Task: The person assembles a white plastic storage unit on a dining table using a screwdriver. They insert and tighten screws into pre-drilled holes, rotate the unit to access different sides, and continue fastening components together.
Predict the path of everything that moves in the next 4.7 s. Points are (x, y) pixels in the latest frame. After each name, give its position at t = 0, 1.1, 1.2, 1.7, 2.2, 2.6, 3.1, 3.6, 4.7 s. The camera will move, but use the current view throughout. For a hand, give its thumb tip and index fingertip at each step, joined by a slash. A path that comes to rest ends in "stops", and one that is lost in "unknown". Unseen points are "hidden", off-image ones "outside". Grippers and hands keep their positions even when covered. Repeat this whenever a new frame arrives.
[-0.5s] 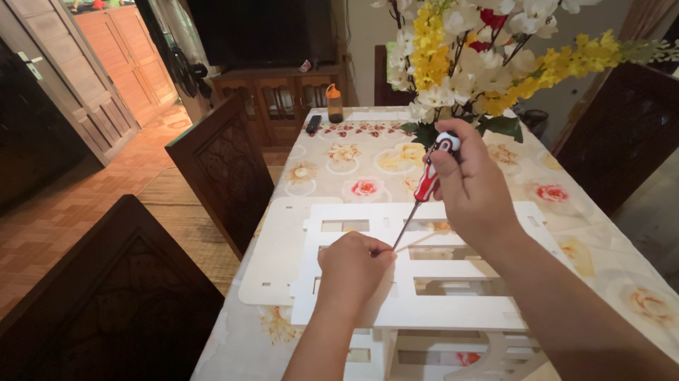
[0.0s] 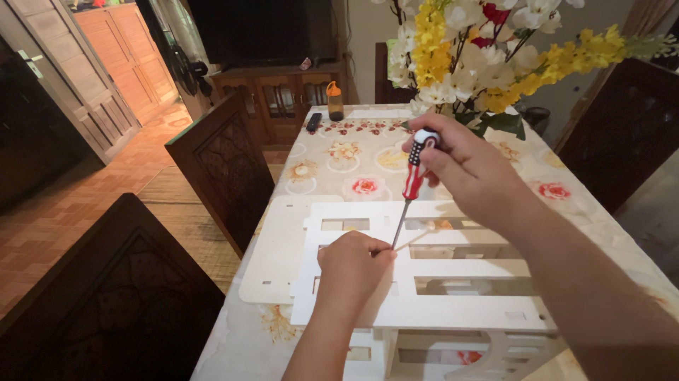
left hand: (391, 253)/(389, 250) (394, 252)/(388, 246) (394, 252)/(387, 248) (393, 252)/(389, 249) (395, 249)/(389, 246) (402, 246)/(391, 248) stops
right hand: (425, 154)/(413, 127) (432, 145)/(426, 119) (432, 144)/(425, 121) (431, 152)/(420, 129) (412, 153)/(426, 129) (406, 164)/(393, 139) (385, 148)/(439, 168) (427, 167)/(406, 149) (420, 160)/(431, 144)

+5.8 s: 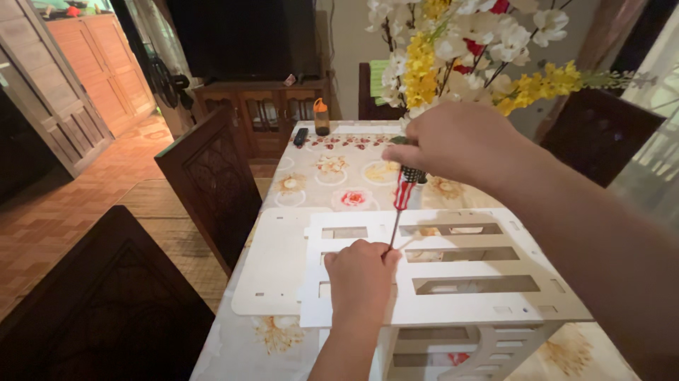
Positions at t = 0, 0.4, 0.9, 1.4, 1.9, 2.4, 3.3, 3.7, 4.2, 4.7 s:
left hand: (400, 252)/(390, 261) (397, 252)/(387, 260) (398, 252)/(388, 260) (396, 253)/(387, 262) (399, 253)/(388, 262) (397, 253)/(386, 263) (395, 252)/(388, 262) (385, 254)/(389, 253) (395, 251)/(388, 259) (394, 250)/(388, 257)
right hand: (390, 157)/(428, 162) (391, 169)/(394, 156) (379, 159)/(410, 159) (407, 180)/(392, 156) (384, 154)/(433, 170) (413, 177)/(404, 158) (414, 171)/(393, 153) (402, 163)/(434, 166) (403, 176)/(385, 151) (393, 157)/(438, 161)

